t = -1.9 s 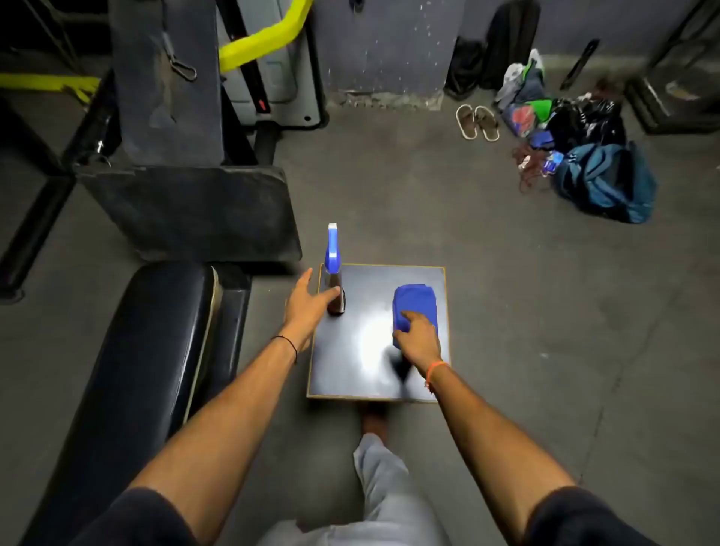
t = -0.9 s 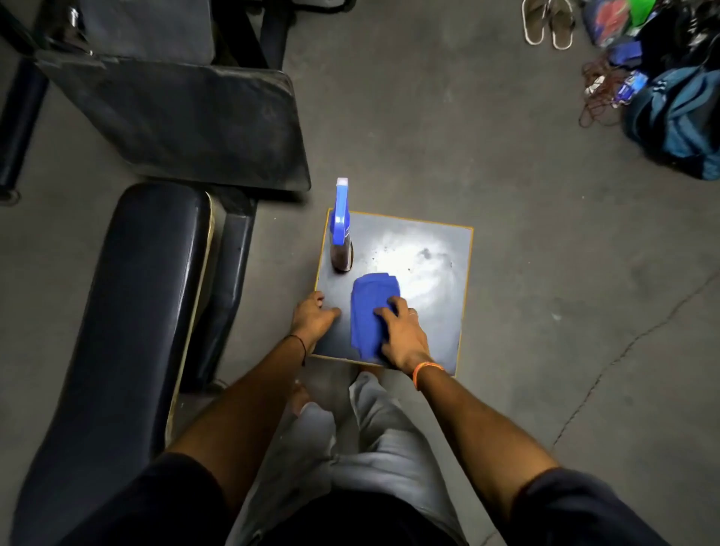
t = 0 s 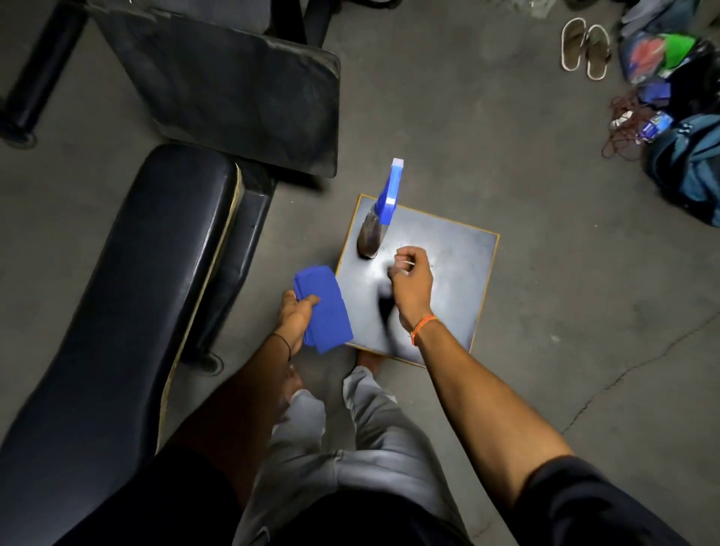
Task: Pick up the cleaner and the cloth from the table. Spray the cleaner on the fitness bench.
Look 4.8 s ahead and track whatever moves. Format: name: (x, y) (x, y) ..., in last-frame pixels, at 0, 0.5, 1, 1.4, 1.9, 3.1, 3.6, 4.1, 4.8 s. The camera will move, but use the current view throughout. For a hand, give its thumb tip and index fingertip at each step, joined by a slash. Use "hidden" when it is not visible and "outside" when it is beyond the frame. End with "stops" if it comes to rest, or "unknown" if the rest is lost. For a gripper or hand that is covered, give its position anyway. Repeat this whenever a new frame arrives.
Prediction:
spray bottle with blue trigger head: (380, 216) (371, 214) (254, 305) (152, 361) (126, 346) (135, 314) (142, 338) (147, 360) (109, 369)
folded blue cloth: (324, 307) (302, 301) (198, 351) (102, 415) (94, 397) (125, 295) stops
left hand: (316, 300)/(307, 299) (291, 289)/(292, 281) (175, 355)/(167, 339) (60, 430)/(71, 426) (68, 404)/(64, 400) (117, 381)/(81, 376) (123, 420)/(63, 412) (116, 425)/(57, 415) (93, 474)/(32, 482)
right hand: (395, 278)/(395, 257) (348, 211)/(362, 188) (215, 310)/(229, 316) (91, 385)/(108, 378) (74, 367)/(86, 363) (105, 328)/(107, 324) (101, 358)/(119, 350) (111, 384)/(131, 375) (63, 389)/(71, 382)

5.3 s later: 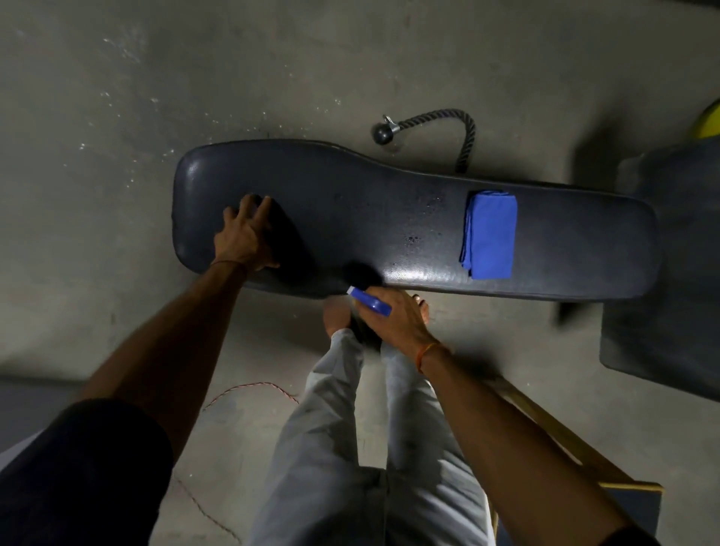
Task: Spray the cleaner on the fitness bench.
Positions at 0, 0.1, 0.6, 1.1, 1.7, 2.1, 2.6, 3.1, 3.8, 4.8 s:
spray bottle with blue trigger head: (374, 304) (364, 298) (323, 256) (384, 255) (331, 245) (396, 272) (535, 252) (615, 222) (584, 241) (599, 249)
left hand: (275, 268)/(267, 198) (253, 268)/(228, 199) (226, 266)/(194, 207) (226, 266)/(194, 207) (224, 267)/(193, 207) (289, 249)/(268, 219) (444, 266)/(437, 228) (483, 262)/(478, 223) (443, 261)/(436, 224) (393, 227)/(400, 191)
right hand: (355, 305)/(363, 309) (343, 299)/(352, 303) (291, 252)/(309, 268) (351, 240)/(358, 251) (290, 241)/(304, 250) (365, 267)/(372, 268) (553, 246)/(561, 235) (666, 198)/(676, 205) (572, 260)/(596, 245) (487, 274)/(491, 250)

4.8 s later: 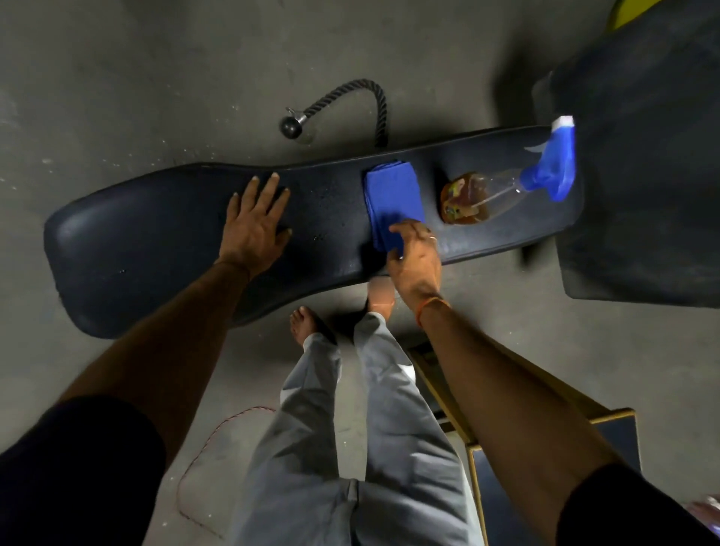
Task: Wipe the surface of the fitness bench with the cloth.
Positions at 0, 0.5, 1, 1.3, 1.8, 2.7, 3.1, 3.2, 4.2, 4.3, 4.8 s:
folded blue cloth: (395, 204) (377, 226) (344, 222) (349, 187) (363, 185) (302, 183) (291, 226) (281, 190) (257, 209) (244, 181) (249, 235)
left hand: (287, 234)/(283, 194) (288, 228)/(274, 190) (286, 226)/(267, 188) (283, 223)/(258, 188) (249, 253)/(235, 214) (247, 250)/(224, 214) (201, 244)/(175, 207) (201, 242)/(171, 207) (198, 241)/(169, 205) (197, 241)/(169, 206) (172, 250)/(135, 223)
right hand: (396, 254)/(395, 228) (344, 229)/(352, 193) (319, 232)/(325, 191) (329, 185)/(335, 152) (335, 187)/(352, 154) (276, 187)/(286, 153) (266, 237)/(265, 201) (253, 197)/(257, 161) (229, 224)/(226, 189) (217, 195)/(220, 159) (223, 254)/(213, 220)

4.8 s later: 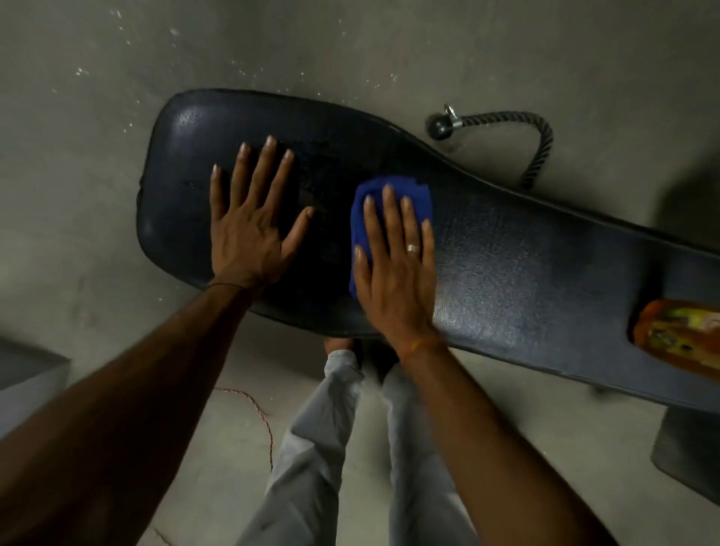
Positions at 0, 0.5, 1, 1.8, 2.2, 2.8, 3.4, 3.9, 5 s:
folded blue cloth: (391, 234) (370, 262) (340, 259) (313, 181) (288, 264) (276, 250) (239, 209) (216, 240) (156, 179)
left hand: (306, 209)/(282, 153) (301, 207)/(281, 155) (242, 197)/(214, 140) (236, 196)/(209, 142) (230, 195)/(206, 141) (228, 193)/(207, 143) (188, 173)/(192, 139) (266, 261)/(246, 215) (182, 186)/(141, 148)
right hand: (363, 246)/(377, 199) (341, 279)/(356, 234) (312, 281)/(324, 228) (285, 191)/(293, 141) (263, 286)/(266, 237) (253, 274)/(256, 225) (244, 213)/(231, 191) (302, 179)/(315, 128) (304, 180)/(315, 128)

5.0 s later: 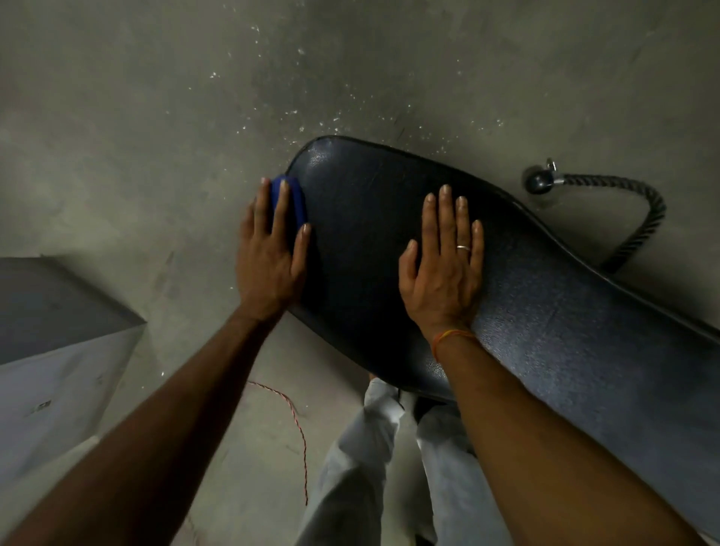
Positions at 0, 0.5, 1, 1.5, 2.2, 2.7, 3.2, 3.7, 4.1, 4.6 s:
folded blue cloth: (286, 214) (273, 231) (324, 229) (305, 186) (339, 197) (369, 179) (405, 169) (437, 189) (472, 271) (485, 299)
left hand: (306, 225)/(279, 184) (298, 250)/(274, 207) (353, 264)/(353, 215) (336, 211)/(315, 163) (369, 236)/(360, 185) (403, 221)/(394, 167) (438, 200)/(427, 144) (469, 226)/(466, 167) (466, 322)/(494, 273) (482, 353)/(505, 303)
right hand: (418, 241)/(441, 196) (419, 242)/(441, 196) (422, 242)/(442, 197) (423, 241)/(442, 196) (426, 242)/(455, 199) (462, 262)/(495, 220) (484, 259)/(515, 222) (525, 312)/(547, 272) (552, 315)/(588, 281) (559, 332)/(592, 295)

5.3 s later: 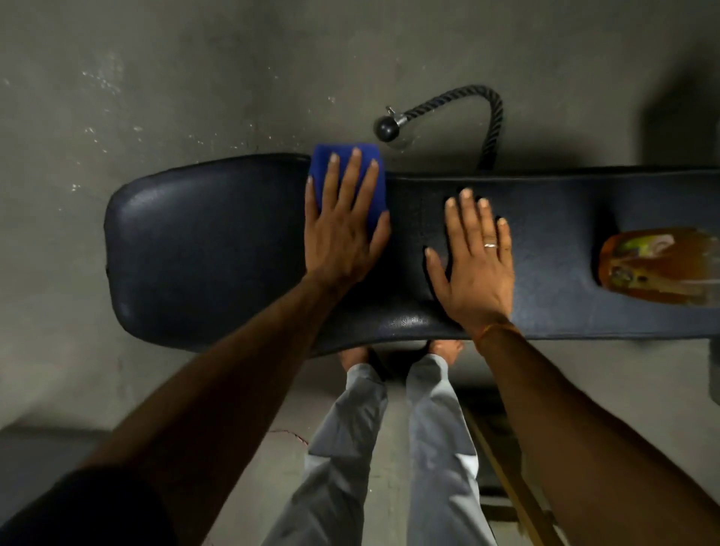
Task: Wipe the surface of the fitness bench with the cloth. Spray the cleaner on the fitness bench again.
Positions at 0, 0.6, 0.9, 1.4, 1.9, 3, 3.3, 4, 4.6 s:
spray bottle with blue trigger head: (668, 266) (668, 266) (668, 266) (668, 266) (668, 266) (559, 290) (505, 295) (473, 330) (467, 359)
folded blue cloth: (347, 189) (417, 185) (396, 277) (369, 226) stops
left hand: (383, 216)/(365, 166) (449, 213)/(437, 165) (425, 319)/(421, 270) (444, 268)/(441, 202) (444, 282)/(450, 198) (442, 271)/(452, 217) (448, 277)/(453, 205) (443, 286)/(444, 208) (446, 290)/(447, 208)
right hand: (437, 246)/(463, 200) (498, 237)/(507, 207) (490, 244)/(502, 208) (524, 276)/(512, 252) outside outside (646, 354)/(649, 353) (567, 366)/(553, 389) (552, 398)/(542, 424)

